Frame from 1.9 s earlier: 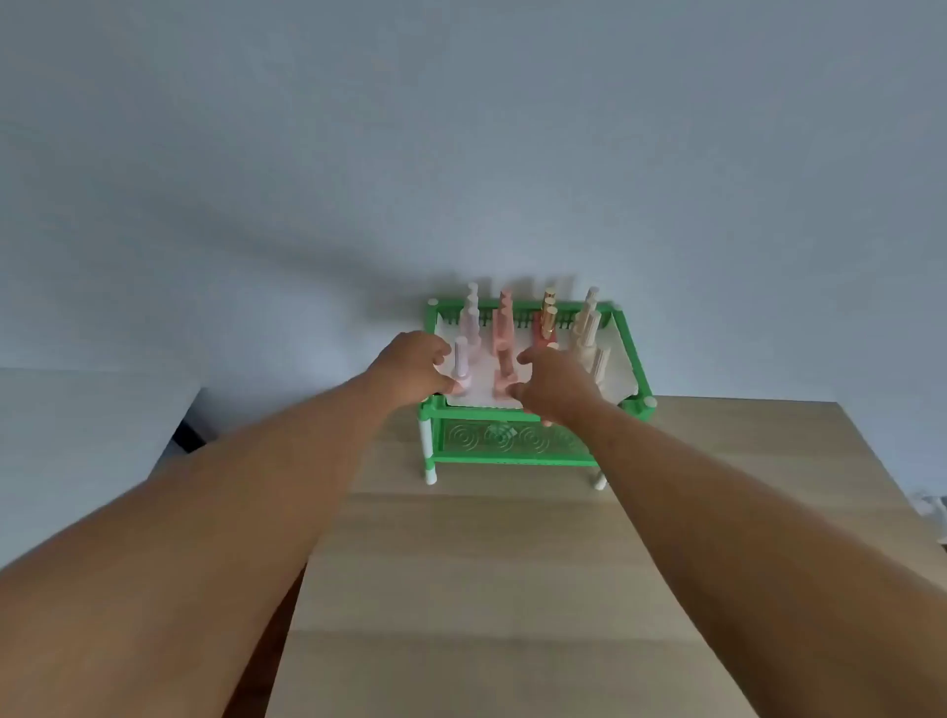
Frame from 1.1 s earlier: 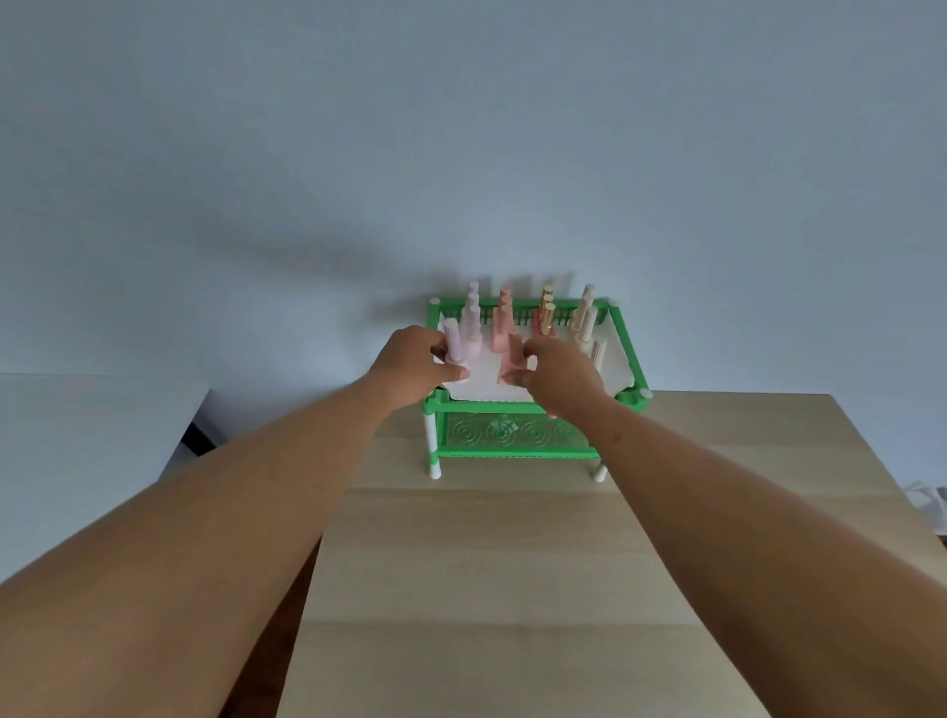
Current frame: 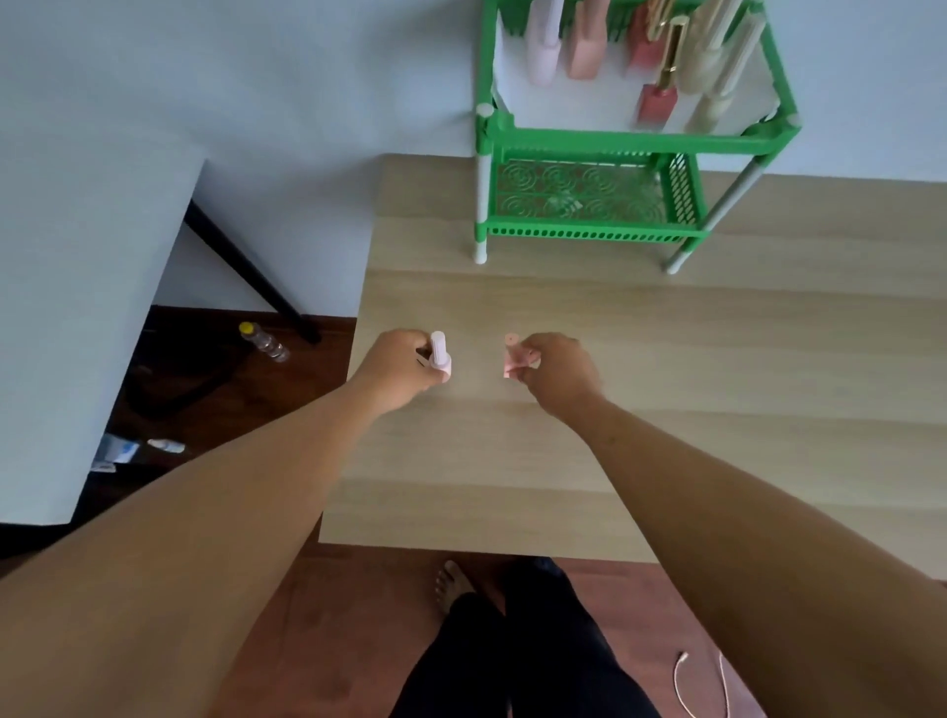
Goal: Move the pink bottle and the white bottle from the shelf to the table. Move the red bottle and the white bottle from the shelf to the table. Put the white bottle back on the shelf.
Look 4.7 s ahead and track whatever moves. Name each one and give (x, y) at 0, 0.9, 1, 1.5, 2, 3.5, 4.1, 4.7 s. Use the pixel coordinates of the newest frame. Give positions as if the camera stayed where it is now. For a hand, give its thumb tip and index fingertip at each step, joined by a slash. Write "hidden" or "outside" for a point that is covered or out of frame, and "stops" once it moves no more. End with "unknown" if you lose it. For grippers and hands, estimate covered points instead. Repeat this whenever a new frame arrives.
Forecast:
red nail polish bottle with gold cap: (660, 92) (660, 92) (660, 92) (660, 92) (658, 89) (614, 372) stops
cream-white nail polish bottle: (721, 87) (721, 87) (721, 87) (721, 87) (714, 92) (692, 369) stops
left hand: (448, 369)/(441, 374) (392, 308)/(426, 275) (423, 250)/(449, 227) (636, 76)/(631, 57) (659, 119)/(658, 103) (625, 388)/(611, 389) (572, 410)/(570, 407) (417, 397)/(417, 387)
right hand: (512, 371)/(517, 361) (598, 320)/(581, 279) (633, 278)/(617, 236) (759, 103)/(765, 69) (698, 105)/(717, 104) (681, 384)/(684, 376) (684, 432)/(670, 422) (506, 424)/(491, 417)

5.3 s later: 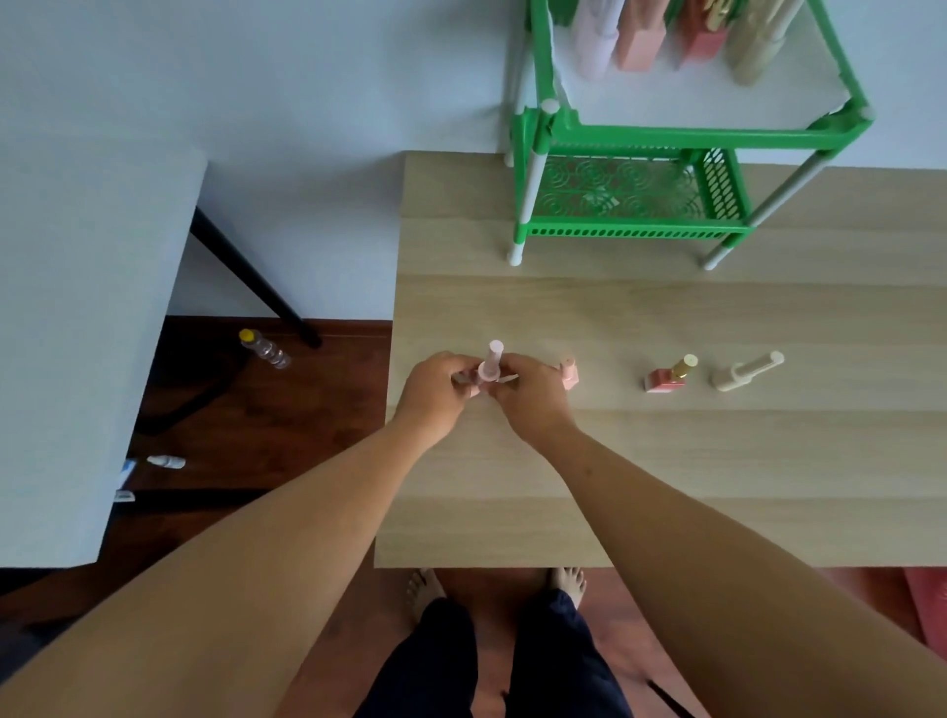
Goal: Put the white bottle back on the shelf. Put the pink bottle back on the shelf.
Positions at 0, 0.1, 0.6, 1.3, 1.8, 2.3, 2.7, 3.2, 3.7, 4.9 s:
pale lilac-white nail polish bottle: (490, 364) (492, 358) (510, 290) (621, 145) (644, 108) (712, 93) (764, 70) (715, 98) (549, 246) (485, 367)
left hand: (477, 384)/(489, 372) (476, 390)/(487, 363) (504, 324)/(505, 284) (574, 186)/(587, 141) (596, 154)/(601, 104) (665, 138)/(664, 87) (727, 117)/(723, 65) (690, 149)/(682, 97) (536, 288)/(544, 256) (477, 386)/(478, 379)
right hand: (485, 377)/(484, 373) (483, 375)/(484, 369) (551, 248)/(547, 258) (705, 54)/(708, 152) (747, 6)/(714, 18) outside outside (797, 37)/(769, 43) (552, 277)/(544, 273) (513, 394)/(497, 386)

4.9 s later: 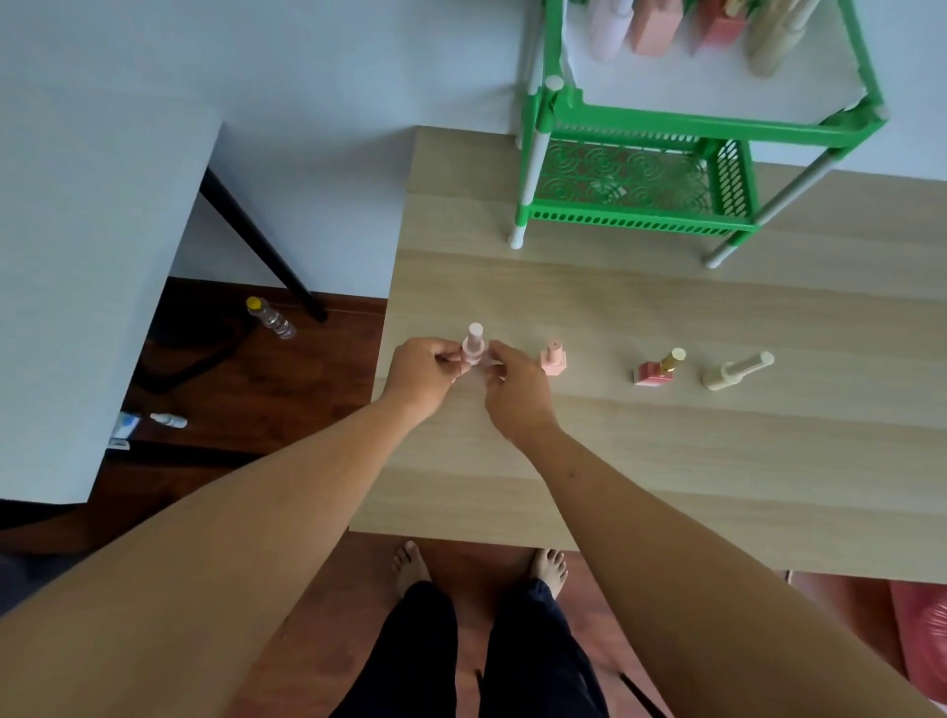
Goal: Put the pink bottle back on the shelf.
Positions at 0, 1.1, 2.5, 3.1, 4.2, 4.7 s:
square pink nail polish bottle: (553, 358) (562, 355) (772, 126) (828, 132) (813, 158) (682, 234)
left hand: (464, 364)/(466, 357) (543, 369)/(548, 348) (700, 129)/(725, 103) (755, 138)/(776, 105) (724, 163)/(743, 128) (629, 258)/(633, 221)
right hand: (500, 374)/(485, 366) (570, 367)/(561, 349) (887, 58)/(871, 11) (924, 42)/(899, 4) (874, 94)/(845, 98) (676, 253)/(660, 238)

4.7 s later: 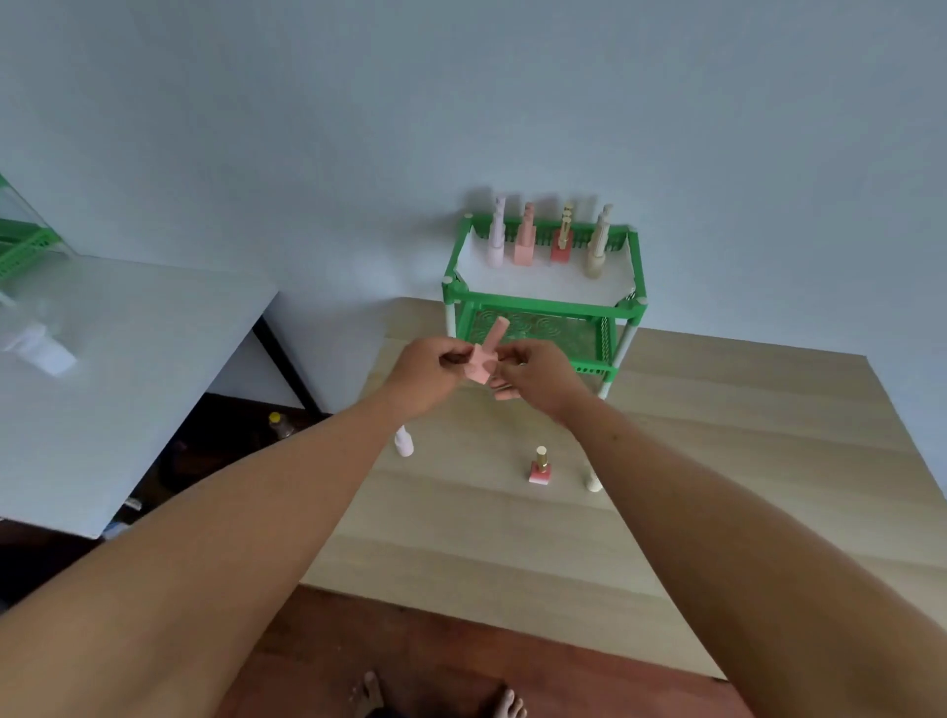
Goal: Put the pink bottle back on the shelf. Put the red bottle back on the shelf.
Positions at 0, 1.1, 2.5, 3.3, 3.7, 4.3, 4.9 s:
square pink nail polish bottle: (484, 357) (462, 449) stops
red nail polish bottle with gold cap: (540, 468) (540, 468) (536, 457) (556, 380) (562, 369) (569, 355) (571, 355)
left hand: (465, 371)/(473, 351) (436, 462)/(453, 455) (530, 469)/(534, 457) (541, 381)/(550, 366) (546, 369)/(556, 353) (554, 358)/(568, 342) (550, 356)/(565, 340)
right hand: (494, 370)/(493, 362) (471, 462)/(474, 449) (542, 468)/(542, 459) (600, 347)/(597, 344) (585, 324)/(594, 332) (598, 303)/(606, 315) (609, 323)/(611, 324)

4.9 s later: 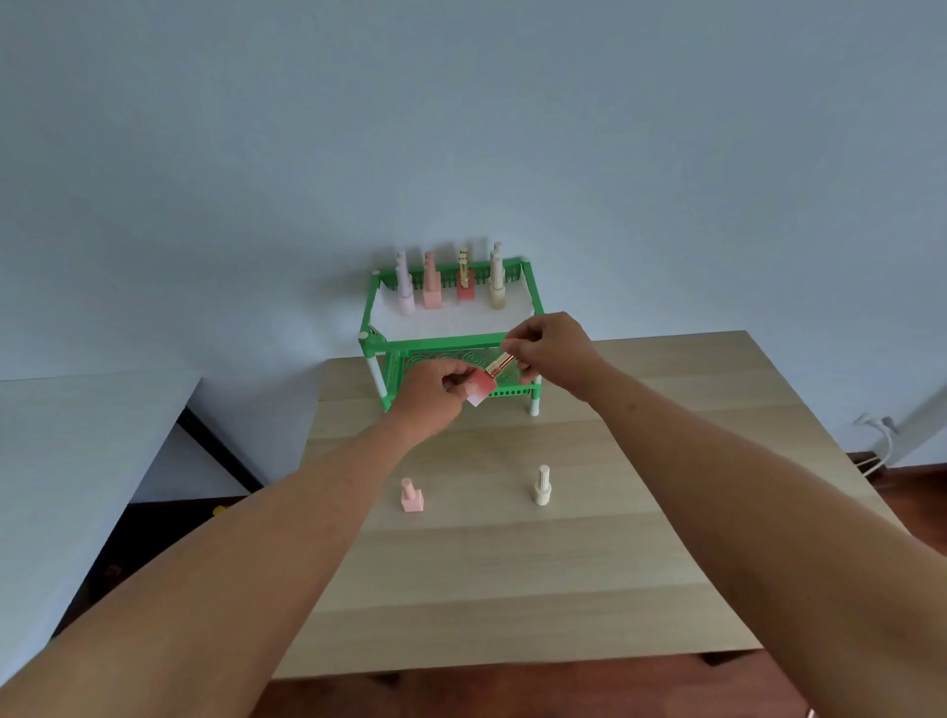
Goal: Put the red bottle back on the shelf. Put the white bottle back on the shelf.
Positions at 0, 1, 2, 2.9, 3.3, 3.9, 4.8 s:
red nail polish bottle with gold cap: (482, 382) (470, 449) (468, 492) stops
cream-white nail polish bottle: (542, 487) (542, 487) (542, 487) (542, 481) (564, 437) (575, 413) (579, 407)
left hand: (464, 387)/(476, 370) (449, 460)/(463, 450) (451, 514)/(461, 518) (533, 500)/(538, 488) (557, 468)/(556, 443) (563, 429)/(565, 410) (566, 425)/(568, 403)
right hand: (508, 347)/(510, 348) (484, 457)/(473, 453) (505, 501)/(499, 490) (543, 500)/(543, 490) (560, 456)/(560, 446) (612, 371)/(607, 369) (603, 363)/(605, 356)

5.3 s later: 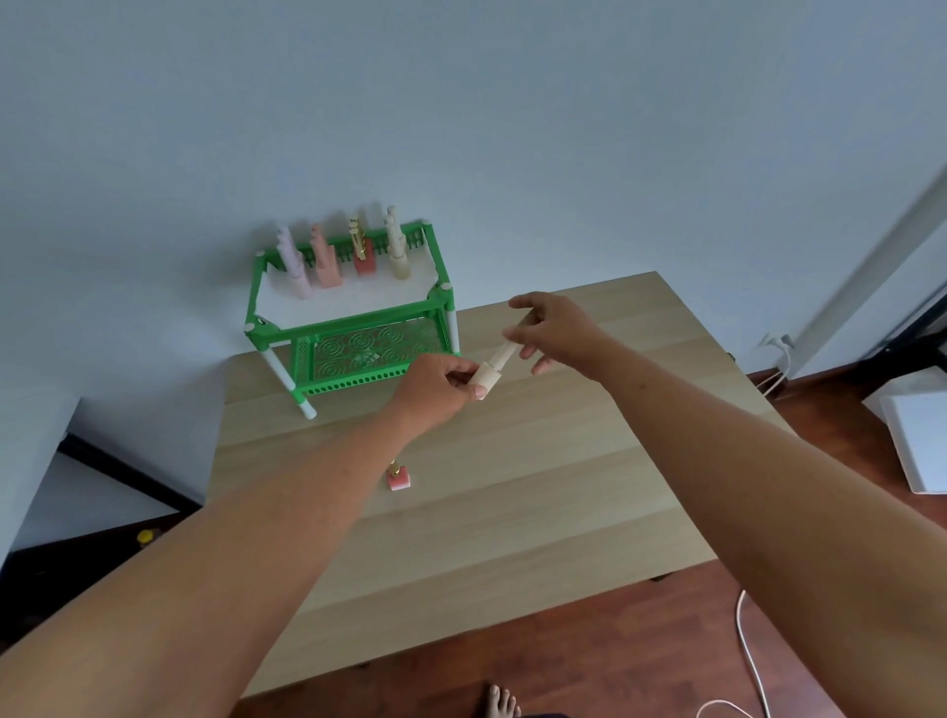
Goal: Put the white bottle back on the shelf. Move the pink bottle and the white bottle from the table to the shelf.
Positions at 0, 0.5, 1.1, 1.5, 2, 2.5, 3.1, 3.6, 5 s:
pale lilac-white nail polish bottle: (265, 502) (265, 502) (265, 502) (265, 502) (265, 502) (265, 502) (265, 502) (265, 502) (230, 354)
square pink nail polish bottle: (334, 487) (334, 487) (334, 487) (334, 487) (334, 487) (334, 487) (334, 487) (334, 487) (307, 347)
cream-white nail polish bottle: (490, 372) (492, 368) (504, 370) (491, 366) (474, 394) (460, 446) (460, 454) stops
left hand: (481, 393)/(482, 369) (481, 389)/(484, 368) (492, 385)/(493, 369) (480, 382)/(480, 366) (472, 412)/(472, 400) (462, 463)/(465, 461) (440, 487)/(444, 476) (328, 528)/(335, 527) (246, 371)/(243, 355)
right hand: (501, 321)/(512, 311) (508, 319)/(516, 337) (509, 308)/(529, 352) (508, 335)/(513, 348) (476, 402)/(480, 400) (464, 458)/(463, 448) (481, 478)/(476, 478) (374, 517)/(374, 505) (306, 355)/(312, 350)

